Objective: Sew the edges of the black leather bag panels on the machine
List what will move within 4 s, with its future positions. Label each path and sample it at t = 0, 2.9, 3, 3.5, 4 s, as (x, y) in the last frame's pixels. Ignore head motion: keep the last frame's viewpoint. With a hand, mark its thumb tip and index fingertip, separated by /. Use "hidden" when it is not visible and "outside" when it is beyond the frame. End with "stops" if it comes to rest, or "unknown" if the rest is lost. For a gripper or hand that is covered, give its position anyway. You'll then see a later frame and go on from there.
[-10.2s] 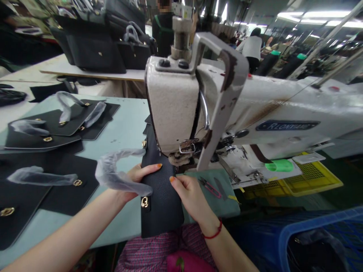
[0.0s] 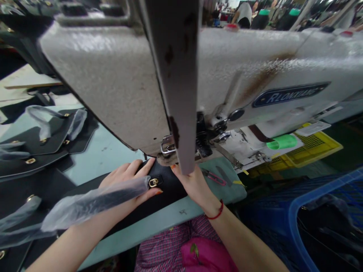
black leather panel with wrapped handle: (125, 198) (103, 189) stops
right hand: (173, 165)/(184, 178) (174, 161)/(170, 176) (177, 162)/(171, 175) (174, 164)/(171, 175) (176, 170)/(175, 178)

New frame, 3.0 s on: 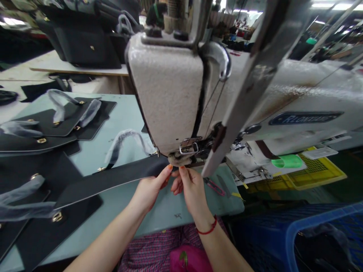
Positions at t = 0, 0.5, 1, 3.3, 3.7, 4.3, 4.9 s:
black leather panel with wrapped handle: (109, 179) (109, 180) (108, 178) (124, 223) (139, 228) (161, 224) (162, 232)
left hand: (170, 169)/(166, 182) (171, 167)/(169, 176) (172, 164)/(171, 171) unknown
right hand: (181, 164)/(173, 176) (177, 166)/(173, 176) (179, 172)/(176, 180) (162, 168)/(167, 186) (164, 170)/(170, 187) (169, 172)/(178, 186) (169, 174)/(176, 187)

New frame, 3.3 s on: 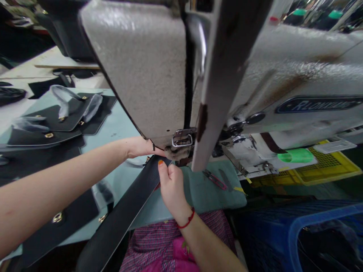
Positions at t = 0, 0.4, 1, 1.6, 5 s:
black leather panel with wrapped handle: (125, 214) (139, 220) (160, 216) (161, 226) outside
right hand: (162, 162)/(168, 180) (164, 164)/(170, 180) (169, 166)/(178, 179) (169, 168)/(176, 180) (179, 198)/(176, 187)

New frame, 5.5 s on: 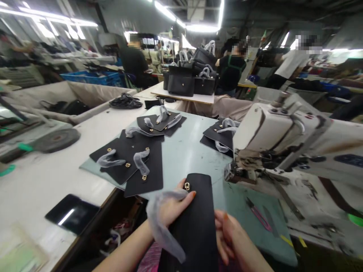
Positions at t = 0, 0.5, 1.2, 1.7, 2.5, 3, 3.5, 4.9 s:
black leather panel with wrapped handle: (192, 225) (222, 151) (222, 151) (222, 151) (222, 151) (222, 151) (222, 151) hidden
black leather panel with wrapped handle: (145, 166) (144, 165) (190, 191) (194, 176) (209, 168) (210, 167) (209, 165) (199, 154)
right hand: (219, 210)/(205, 213) (207, 163)/(207, 159) (205, 200)/(201, 209) (218, 207)/(210, 219) (231, 176)/(222, 185) (231, 176)/(223, 183) (227, 177)/(218, 187) (228, 173)/(225, 188)

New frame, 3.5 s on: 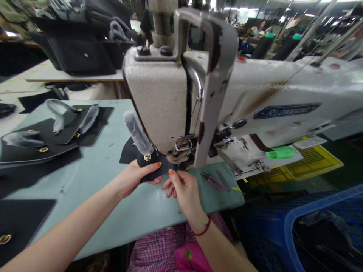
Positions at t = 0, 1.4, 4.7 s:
black leather panel with wrapped handle: (154, 160) (135, 154) (132, 187)
left hand: (162, 165)/(162, 166) (160, 172)/(160, 170) unknown
right hand: (172, 170)/(166, 187) (172, 164)/(173, 185) (181, 176)/(181, 185)

